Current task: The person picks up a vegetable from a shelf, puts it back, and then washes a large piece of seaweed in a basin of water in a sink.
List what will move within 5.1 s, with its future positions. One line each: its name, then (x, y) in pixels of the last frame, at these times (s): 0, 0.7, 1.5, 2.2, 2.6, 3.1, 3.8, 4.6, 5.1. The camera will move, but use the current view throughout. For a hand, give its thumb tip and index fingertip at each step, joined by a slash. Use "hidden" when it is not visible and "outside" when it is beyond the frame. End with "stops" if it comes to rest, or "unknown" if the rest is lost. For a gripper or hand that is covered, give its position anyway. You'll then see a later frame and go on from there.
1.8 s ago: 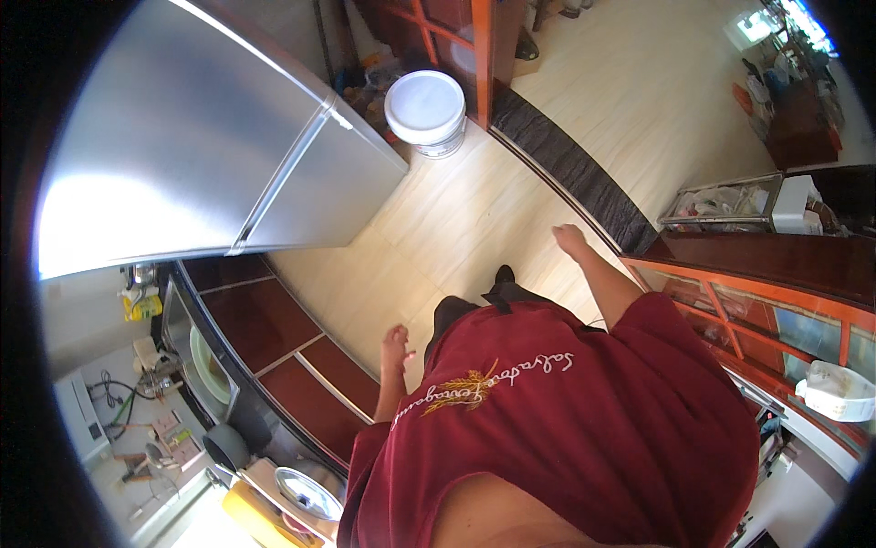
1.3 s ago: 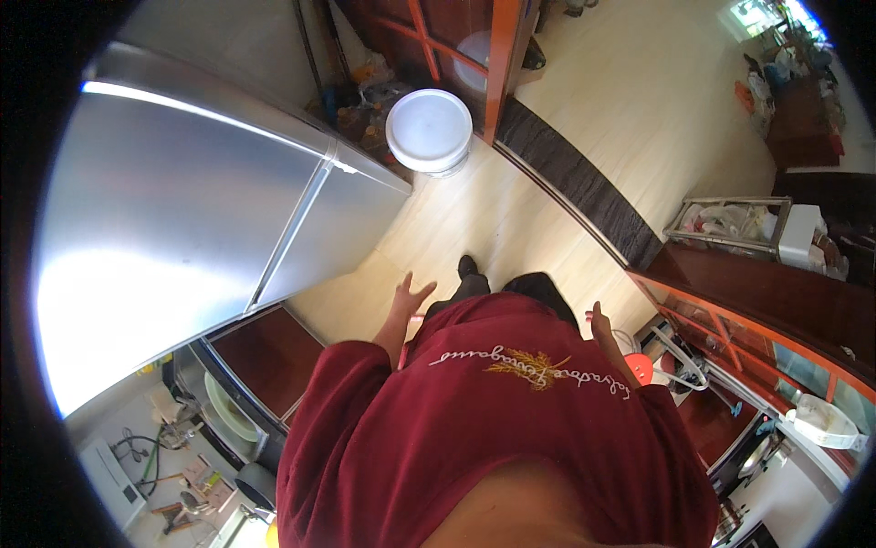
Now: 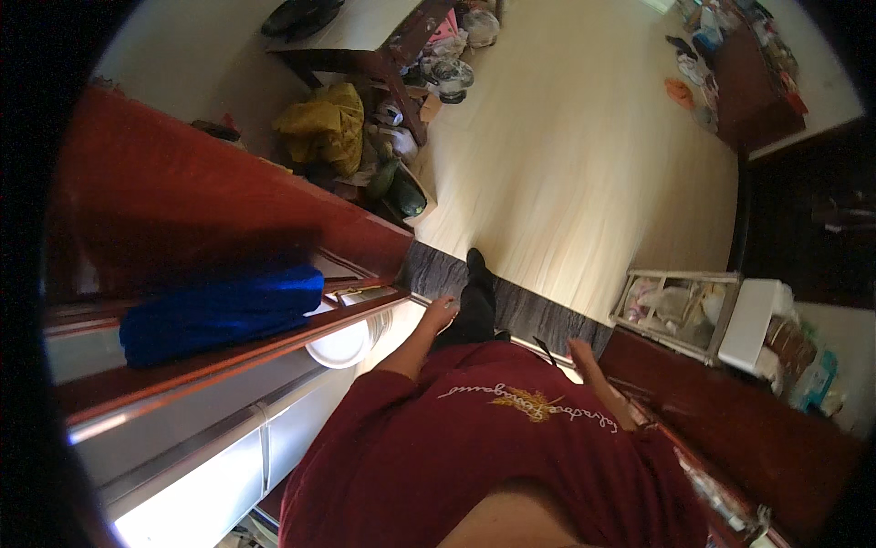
left hand: (456, 308)/(452, 298) (456, 180)/(451, 186) (482, 230)/(481, 234) (516, 211)/(521, 213) (474, 101)/(474, 103) (528, 174)/(534, 179) (506, 141)/(508, 141) (474, 129)/(472, 127) (454, 130)/(451, 127)
right hand: (564, 343)/(566, 349) (589, 227)/(585, 237) (515, 91)/(516, 96) (457, 87)/(461, 87) (463, 101)/(468, 101) (476, 112)/(483, 111) (469, 147)/(472, 145) (446, 148)/(441, 147) (401, 170)/(381, 164)

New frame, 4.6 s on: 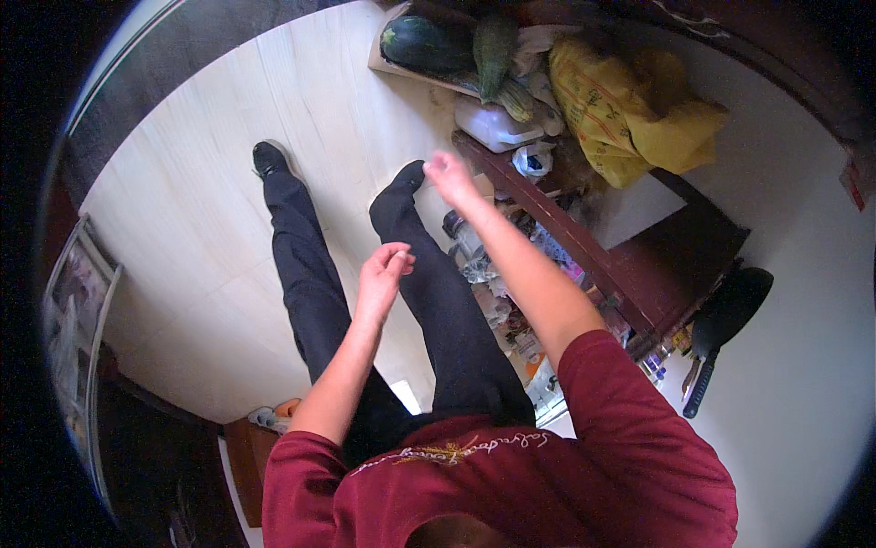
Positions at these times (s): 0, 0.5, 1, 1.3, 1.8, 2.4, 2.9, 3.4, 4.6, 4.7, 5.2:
speckled green pear-shaped squash: (494, 52) (497, 47) (502, 45) (495, 63) (396, 144) (361, 163) (374, 159) (381, 161) (404, 154) (428, 142) (498, 71)
left hand: (402, 251)/(409, 247) (435, 213)/(441, 212) (414, 196)/(422, 195) (410, 191)/(417, 189) (357, 159)/(360, 160) (345, 149)/(349, 146) (363, 151)/(358, 144) (369, 152)/(366, 146) (371, 158)/(370, 159) (366, 159)/(362, 161) (361, 160)/(364, 163)
right hand: (425, 166)/(432, 159) (476, 79)/(516, 74) (482, 71)/(519, 69) (485, 86)/(492, 87) (417, 188)/(443, 157) (395, 208)/(411, 162) (388, 183)/(414, 154) (396, 184)/(419, 157) (426, 198)/(442, 165) (446, 182)/(466, 154) (484, 83)/(489, 94)

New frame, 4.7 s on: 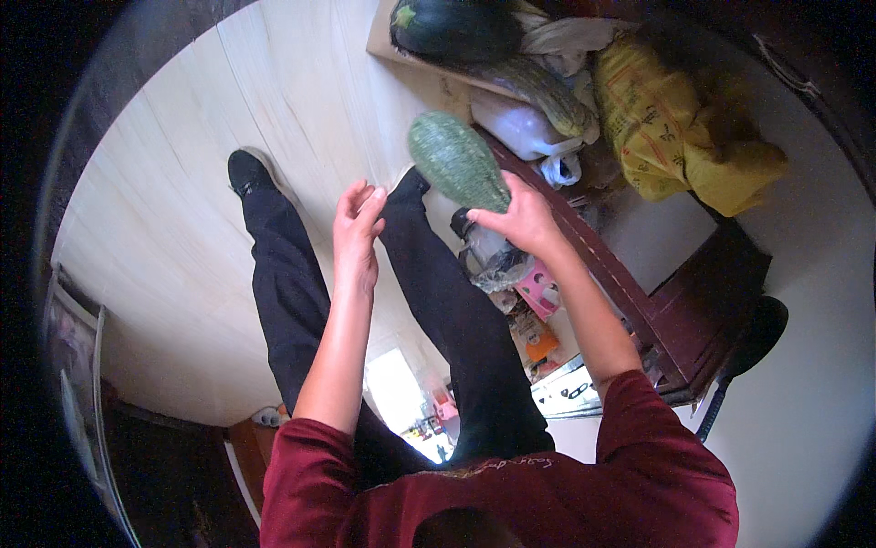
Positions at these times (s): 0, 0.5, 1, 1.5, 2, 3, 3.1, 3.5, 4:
speckled green pear-shaped squash: (457, 162) (544, 70) (537, 67) stops
large dark green squash: (454, 30) (454, 30) (454, 30) (453, 23) (475, 31) (446, 29) (447, 28) (453, 36) (453, 36)
right hand: (479, 213)/(501, 174) (526, 83)/(527, 94) (503, 81)/(543, 94) (406, 45)/outside (461, 55)/outside (415, 43)/outside (436, 46)/(453, 1) (474, 141)/(453, 149) (327, 373)/(300, 323)

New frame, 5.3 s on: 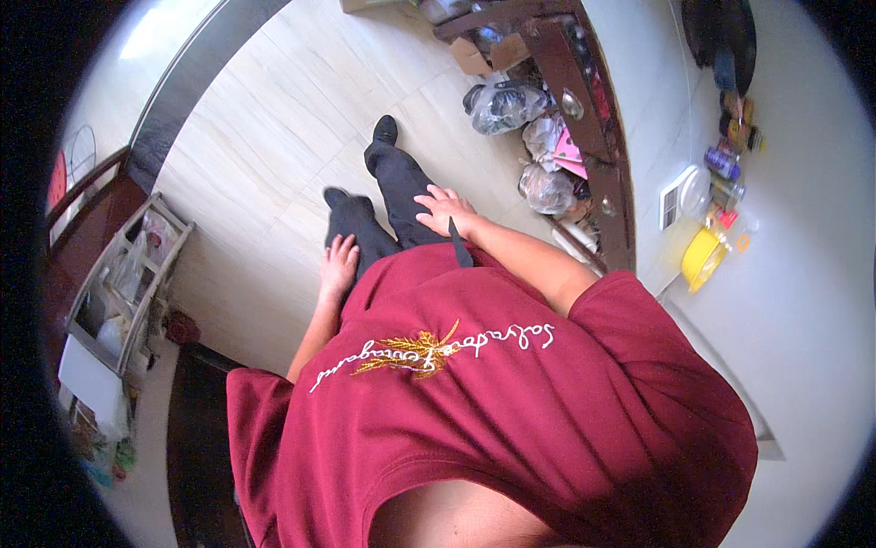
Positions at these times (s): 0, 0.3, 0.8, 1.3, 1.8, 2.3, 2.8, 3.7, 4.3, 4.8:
left hand: (355, 251)/(350, 237) (359, 300)/(358, 288) (351, 330)/(349, 315) (353, 338)/(349, 326) unknown
right hand: (420, 219)/(418, 198) (403, 252)/(403, 226) (406, 294)/(403, 274) (427, 325)/(421, 307) (465, 320)/(472, 298) (480, 332)/(475, 312) (395, 376)/(391, 372) (349, 267)/(368, 258) (291, 199)/(319, 195) (181, 110)/(211, 114)

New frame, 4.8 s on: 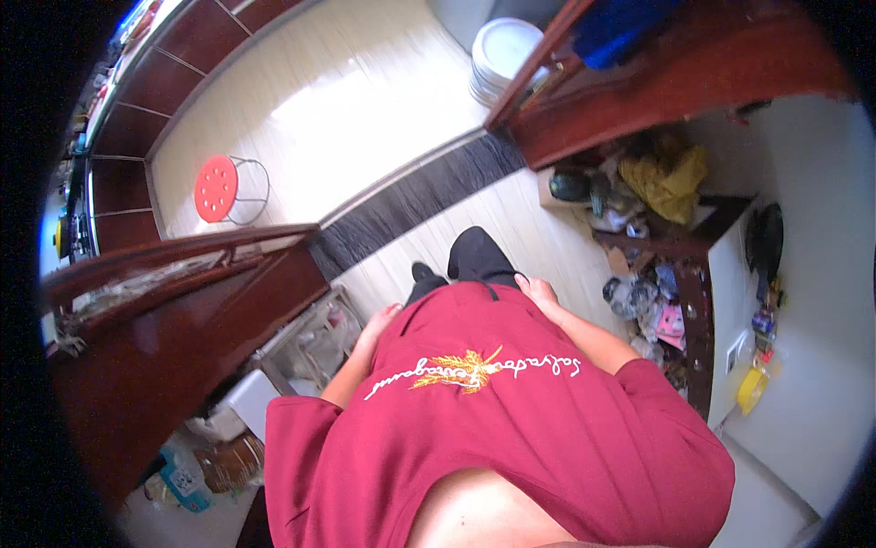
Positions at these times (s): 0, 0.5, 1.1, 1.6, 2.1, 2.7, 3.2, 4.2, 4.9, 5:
right hand: (514, 275)/(523, 285) (462, 169)/(454, 160) (417, 29)/(403, 47) (419, 26)/(426, 40) outside outside outside outside outside outside

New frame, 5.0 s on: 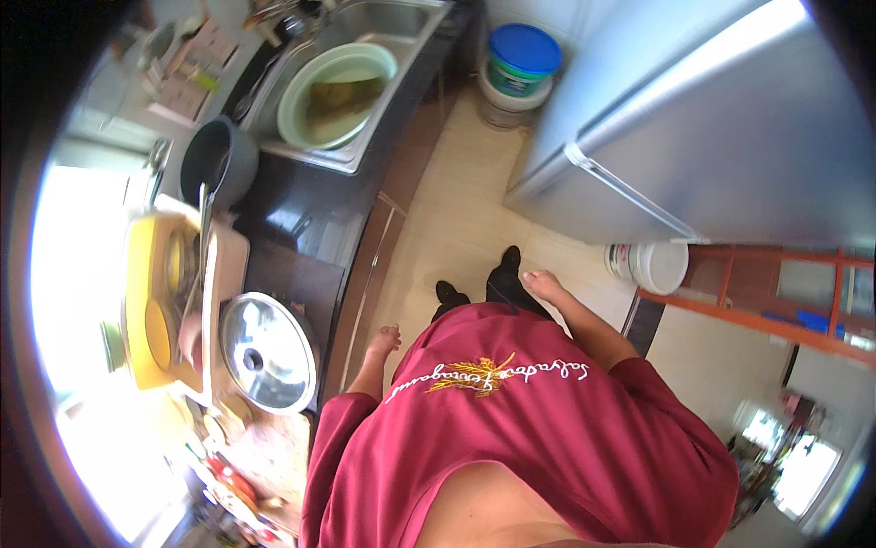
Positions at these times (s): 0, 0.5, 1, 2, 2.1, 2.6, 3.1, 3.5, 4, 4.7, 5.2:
left hand: (398, 325)/(400, 335) (411, 334)/(410, 336) (406, 333)/(409, 340) (400, 272)/(407, 276) (395, 241)/(403, 243) (336, 132)/(344, 129) (334, 129)/(344, 139) (329, 112)/(344, 120) (340, 120)/(360, 125) (336, 116)/(345, 116) (338, 131)/(349, 128)
right hand: (523, 273)/(526, 283) (511, 268)/(517, 260) (515, 276)/(523, 283) (487, 182)/(492, 189) (482, 146)/(485, 155) (382, 67)/(382, 63) (358, 109)/(344, 91) (345, 94)/(353, 93) (353, 77)/(363, 84) (345, 93)/(347, 94) (343, 115)/(343, 109)

